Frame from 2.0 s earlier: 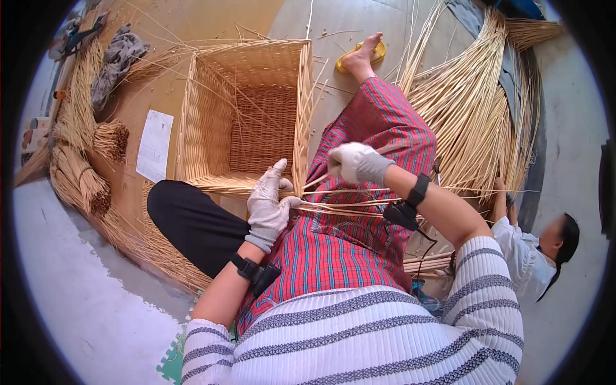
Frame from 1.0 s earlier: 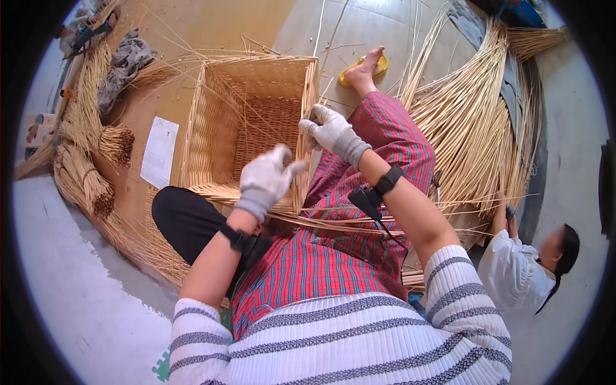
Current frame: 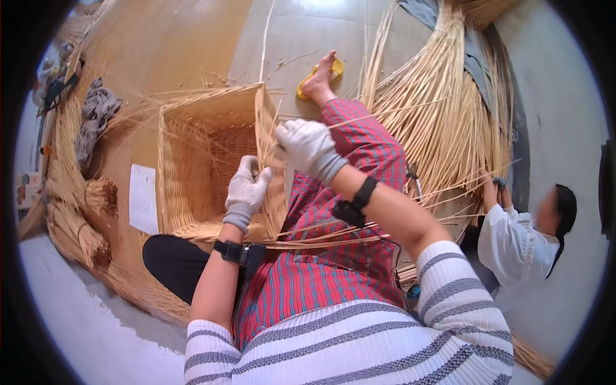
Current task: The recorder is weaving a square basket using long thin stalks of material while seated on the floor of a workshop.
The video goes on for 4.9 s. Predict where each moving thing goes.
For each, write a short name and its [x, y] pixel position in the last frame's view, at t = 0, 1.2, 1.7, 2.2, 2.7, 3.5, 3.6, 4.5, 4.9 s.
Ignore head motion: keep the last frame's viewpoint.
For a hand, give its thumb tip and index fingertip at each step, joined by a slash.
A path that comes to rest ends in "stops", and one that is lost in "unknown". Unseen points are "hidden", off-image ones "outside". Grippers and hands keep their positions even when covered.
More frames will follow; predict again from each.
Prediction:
square wicker basket: [221, 166] [244, 165] [248, 166] [245, 166] [238, 167] [223, 166] [223, 166] [237, 163] [244, 162]
red-handled pruning shears: hidden [407, 177] [407, 177] [407, 177] [407, 177] [281, 166] [281, 166] [384, 147] [384, 145]
left hand: [268, 171]/[258, 164] [253, 149]/[252, 163] [243, 146]/[244, 155] [244, 145]/[242, 158] [257, 152]/[251, 162] [264, 170]/[267, 118] [264, 171]/[266, 119] [263, 168]/[259, 146] [257, 165]/[256, 153]
right hand: [277, 148]/[285, 141] [338, 114]/[335, 102] [405, 226]/[411, 216] [400, 213]/[403, 212] [395, 185]/[416, 180] [291, 189]/[300, 166] [291, 189]/[300, 165] [369, 149]/[380, 151] [415, 175]/[432, 182]

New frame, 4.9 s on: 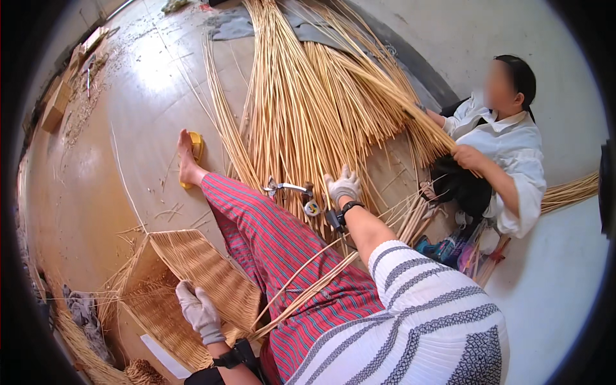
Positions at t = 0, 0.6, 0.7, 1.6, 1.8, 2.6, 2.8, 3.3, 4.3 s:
square wicker basket: [189, 296] [189, 294] [189, 294] [185, 294] [187, 296] [191, 294] [189, 294] [190, 297] [180, 305]
left hand: [197, 291]/[190, 284] [196, 290]/[192, 287] [196, 291]/[191, 287] [197, 292]/[194, 288] [198, 290]/[195, 289] [196, 290]/[191, 286] [197, 288]/[192, 285] [202, 288]/[202, 291] [195, 297]/[193, 296]
right hand: [327, 175]/[348, 165] [320, 187]/[337, 176] [320, 186]/[337, 177] [202, 217]/[194, 216] [191, 243]/[174, 227] [192, 279]/[181, 273] [196, 286]/[191, 278] [198, 277]/[197, 273] [200, 290]/[193, 274]

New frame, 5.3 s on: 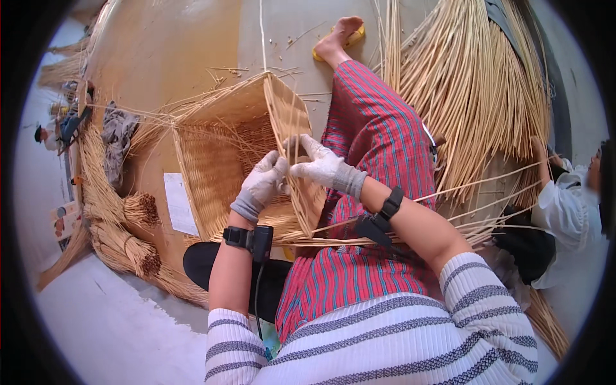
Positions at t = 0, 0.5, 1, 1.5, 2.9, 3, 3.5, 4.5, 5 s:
square wicker basket: [246, 162] [248, 163] [267, 164] [270, 163] [268, 163] [267, 164] [256, 166] [245, 171] [270, 162]
thin wicker tying strip: hidden hidden hidden hidden [441, 173] [440, 172] [452, 123] [293, 133] hidden
left hand: [284, 155]/[292, 151] [280, 162]/[292, 156] [275, 161]/[280, 163] [287, 221]/[282, 226] [300, 244]/[291, 240] [300, 244]/[292, 241] [305, 242]/[297, 235] [302, 147]/[290, 135] [289, 141]/[283, 132]
right hand: [286, 168]/[286, 147] [296, 229]/[311, 210] [292, 226]/[301, 210] [451, 159]/[454, 157] [445, 171]/[439, 165] [445, 169]/[439, 165] [450, 121]/[449, 115] [300, 135]/[285, 120] [296, 129]/[295, 125]

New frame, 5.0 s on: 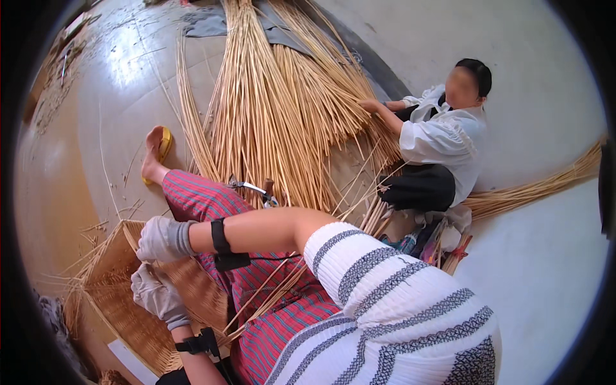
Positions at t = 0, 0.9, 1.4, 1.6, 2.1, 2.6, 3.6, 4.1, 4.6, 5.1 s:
square wicker basket: [154, 294] [153, 296] [147, 299] [147, 302] [147, 304] stops
left hand: [155, 271]/[146, 266] [149, 268]/[150, 265] [150, 275]/[150, 272] [152, 275]/[152, 274] [152, 271]/[153, 271] [154, 266]/[155, 267] [161, 266]/[162, 263] [162, 266]/[160, 261] [185, 292]/[184, 286] [178, 281]/[171, 277]
right hand: [154, 258]/[152, 255] [153, 263]/[151, 255] [157, 274]/[154, 258] [158, 273]/[159, 259] [157, 271]/[159, 257] [163, 275]/[159, 253] [195, 316]/[193, 292] [190, 306]/[189, 286] [178, 285]/[183, 278] [157, 253]/[159, 248]

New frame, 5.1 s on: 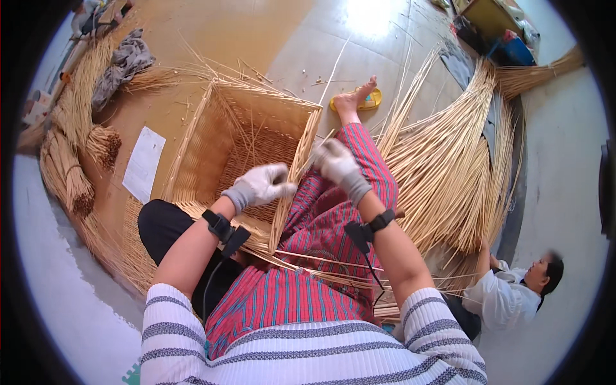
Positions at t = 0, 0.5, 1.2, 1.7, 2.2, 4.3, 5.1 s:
thin wicker tying strip: [319, 149] [313, 131] [325, 132] [322, 137] [302, 134] hidden [313, 135]
left hand: [297, 185]/[289, 175] [314, 153]/[306, 135] [319, 140]/[312, 140] [316, 137]/[314, 135] [296, 129]/[297, 126] [303, 127]/[308, 138] [315, 142]/[319, 139]
right hand: [309, 153]/[311, 152] [321, 132]/[315, 113] [332, 138]/[332, 132] [322, 141]/[325, 145] [299, 138]/[307, 128] [277, 194]/[293, 179] [311, 130]/[325, 114]

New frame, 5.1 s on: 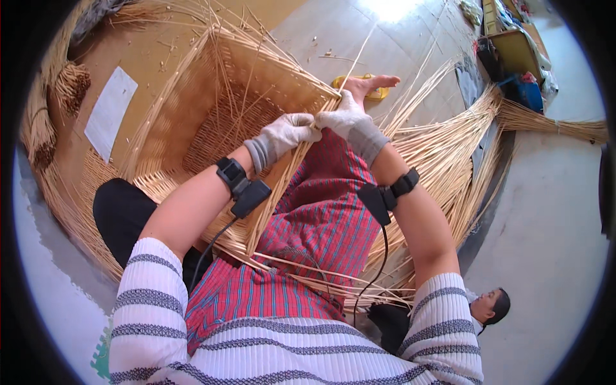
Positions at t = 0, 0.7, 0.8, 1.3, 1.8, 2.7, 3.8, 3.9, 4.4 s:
square wicker basket: [226, 135] [232, 143] [232, 143] [229, 147] [229, 142] [259, 157] [239, 158] [222, 161] [218, 160]
thin wicker tying strip: [318, 123] [324, 128] [304, 155] [287, 180] hidden hidden hidden hidden hidden
left hand: [319, 134]/[324, 131] [274, 158]/[268, 159] [272, 186]/[266, 180] [279, 190]/[277, 187] [259, 236]/[242, 223] [217, 208]/[212, 191] [256, 250]/[255, 232] [261, 248]/[258, 234] [217, 210]/[212, 207]
right hand: [318, 118]/[335, 100] [325, 134]/[320, 142] [306, 161]/[307, 160] [289, 173]/[291, 175] [261, 182]/[284, 179] [242, 262]/[236, 218] [271, 241]/[255, 230] [276, 241]/[263, 221] [274, 248]/[260, 224]

